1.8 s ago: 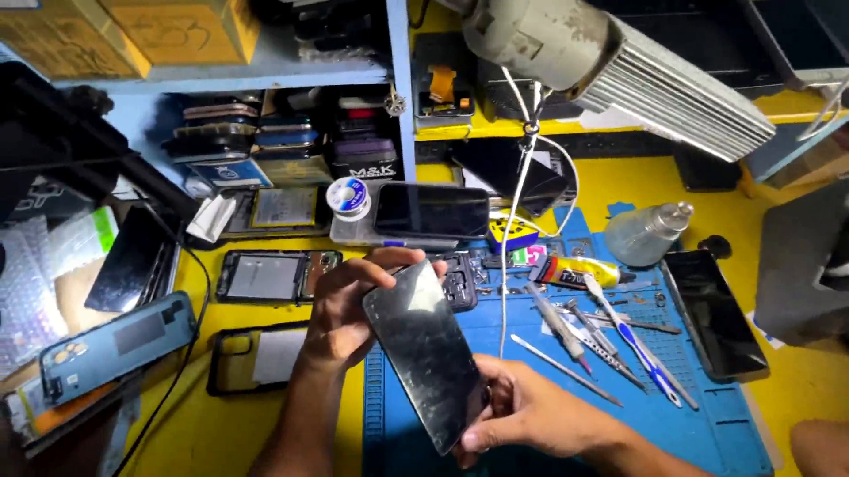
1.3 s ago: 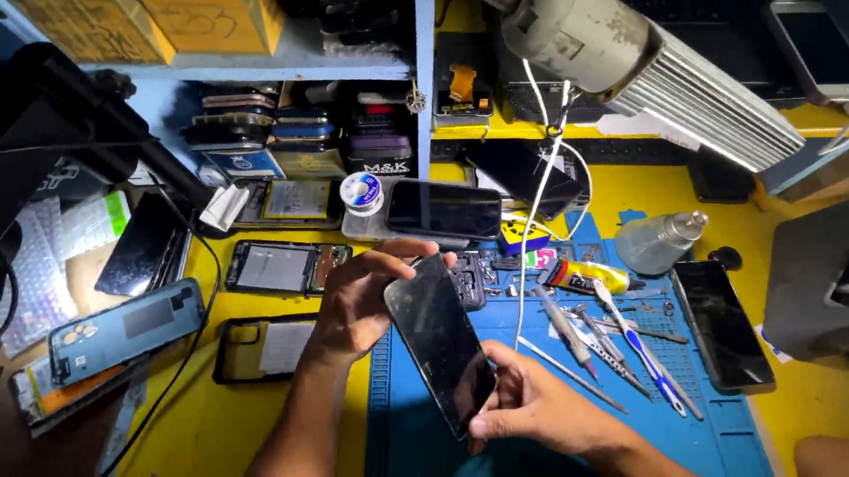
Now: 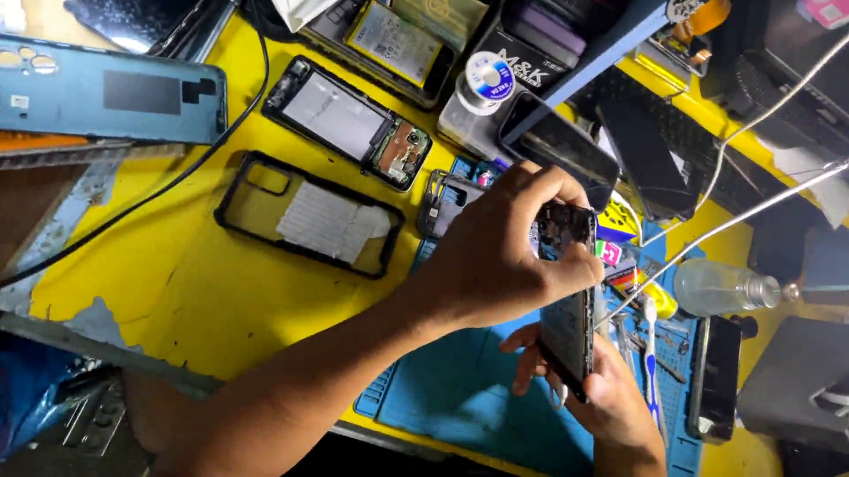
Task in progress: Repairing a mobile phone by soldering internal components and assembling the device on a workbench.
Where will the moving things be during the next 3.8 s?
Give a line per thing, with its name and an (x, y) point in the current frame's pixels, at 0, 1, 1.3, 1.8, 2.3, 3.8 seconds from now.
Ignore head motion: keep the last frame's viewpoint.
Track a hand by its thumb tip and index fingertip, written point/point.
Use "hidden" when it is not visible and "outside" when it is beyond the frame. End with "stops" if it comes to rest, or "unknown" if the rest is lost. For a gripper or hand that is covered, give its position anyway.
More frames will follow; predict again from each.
black smartphone with open back: (566, 298) (592, 315) (601, 316) (623, 310) (619, 275) (571, 297)
white charging cable: (690, 248) (699, 228) (712, 220) (741, 233) (728, 227) (694, 219)
left hand: (583, 259)/(581, 221) (582, 310)/(677, 263) (594, 313)/(687, 273) (643, 310)/(657, 232) (568, 236)/(608, 177) (571, 279)/(643, 249)
right hand: (589, 377)/(515, 342) (540, 399)/(584, 298) (547, 398)/(579, 296) (614, 382)/(598, 288) (606, 396)/(630, 299) (527, 400)/(563, 301)

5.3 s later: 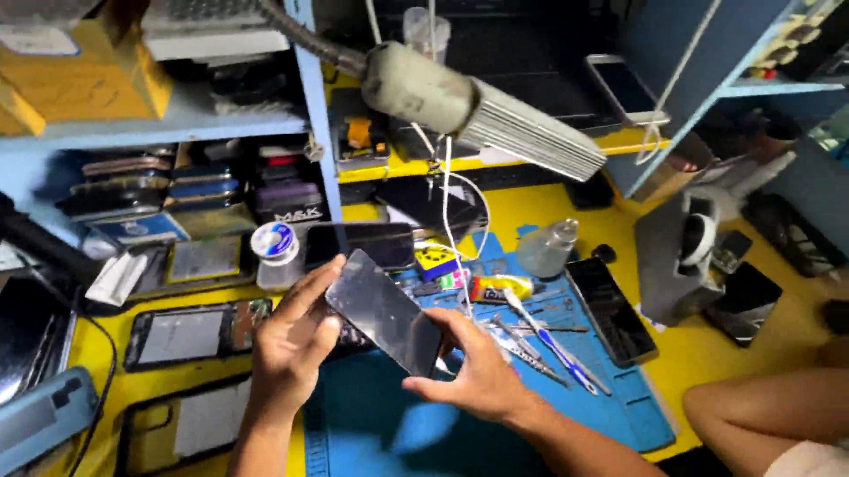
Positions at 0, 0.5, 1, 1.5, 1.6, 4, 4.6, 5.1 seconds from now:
black smartphone with open back: (385, 313) (393, 301) (384, 308) (386, 312) (385, 312) (360, 317) (379, 312) (377, 310)
left hand: (334, 320)/(338, 273) (339, 314)/(330, 271) (330, 326)/(315, 288) (333, 328)/(322, 292) (333, 328)/(322, 291) (309, 322)/(286, 307) (325, 329)/(314, 296) (325, 326)/(313, 294)
right hand: (406, 384)/(419, 317) (411, 371)/(438, 295) (406, 374)/(430, 301) (407, 376)/(430, 302) (405, 375)/(429, 301) (413, 377)/(435, 301) (402, 376)/(425, 302) (402, 376)/(426, 303)

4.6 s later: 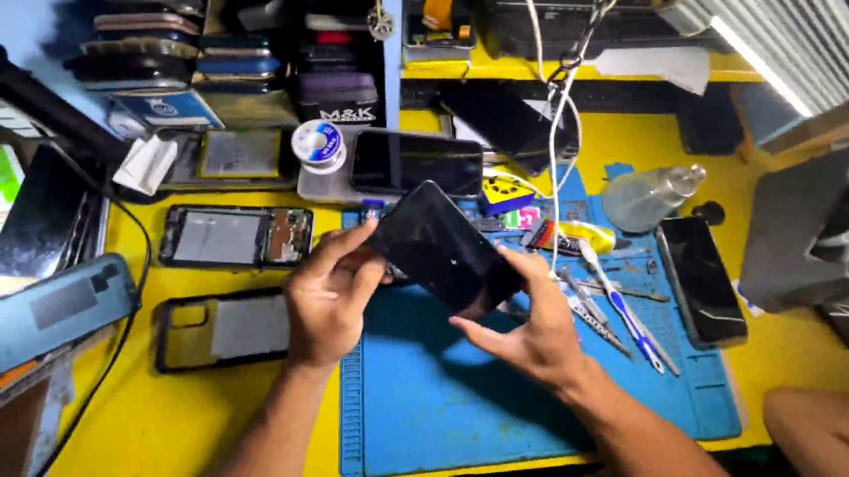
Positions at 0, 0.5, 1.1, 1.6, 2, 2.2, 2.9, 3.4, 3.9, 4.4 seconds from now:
white charging cable: (553, 166) (551, 153) (548, 153) (539, 197) (538, 187) (543, 158) (551, 139) (553, 154) (555, 141) (555, 143)

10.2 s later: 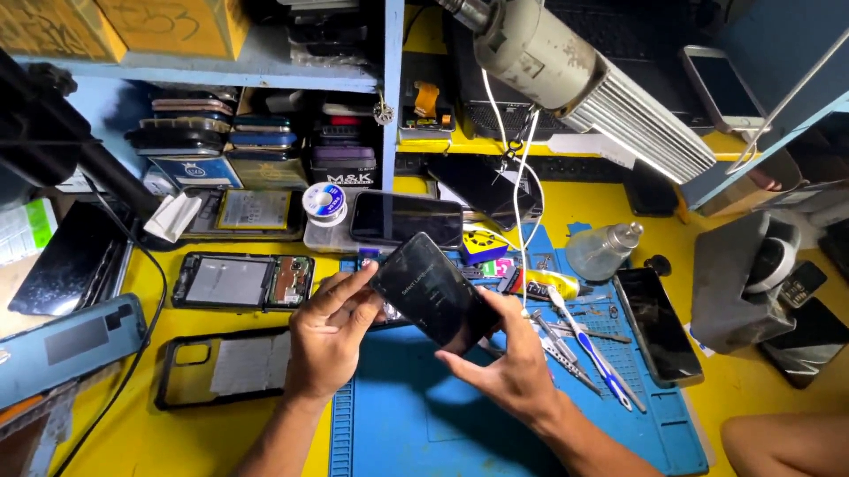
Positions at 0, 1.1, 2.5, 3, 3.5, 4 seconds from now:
black smartphone with open back: (435, 294) (427, 315) (438, 318) (421, 303) (392, 284) (423, 405)
white charging cable: (517, 199) (491, 212) (482, 223) (471, 216) (476, 210) (526, 219)
left hand: (377, 302)/(373, 266) (431, 368)/(426, 279) (434, 349)/(427, 327) (424, 324)/(418, 302) (399, 299)/(386, 277) (422, 410)/(416, 367)
right hand: (442, 358)/(480, 289) (452, 382)/(450, 315) (492, 350)/(424, 347) (461, 352)/(443, 347) (456, 339)/(460, 334) (514, 285)/(512, 282)

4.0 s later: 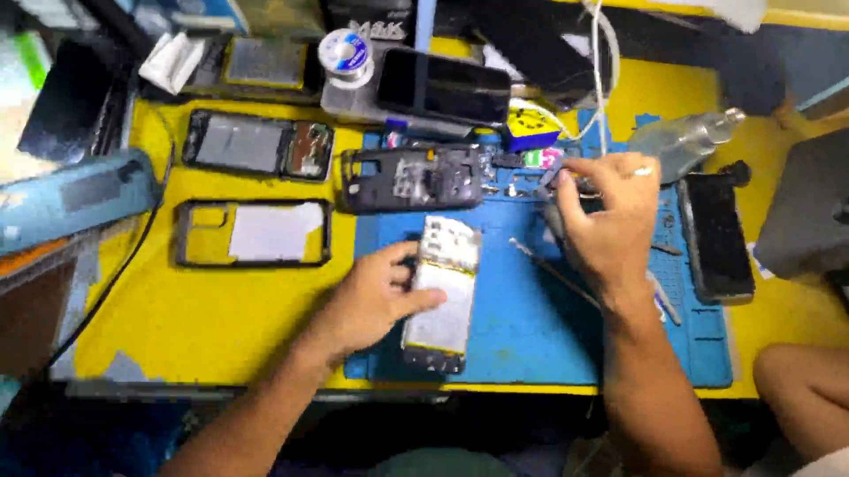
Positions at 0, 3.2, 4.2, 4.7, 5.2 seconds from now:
black smartphone with open back: (442, 295) (439, 337) stops
white charging cable: (598, 86) hidden (591, 132) stops
soldering iron with blue handle: hidden outside (539, 374) (638, 389) (657, 397)
left hand: (442, 298)/(438, 256) outside unknown
right hand: (566, 172)/(563, 169) (493, 375)/(496, 352) (517, 409)/(522, 390) (608, 414)/(613, 384) (633, 420)/(632, 394)

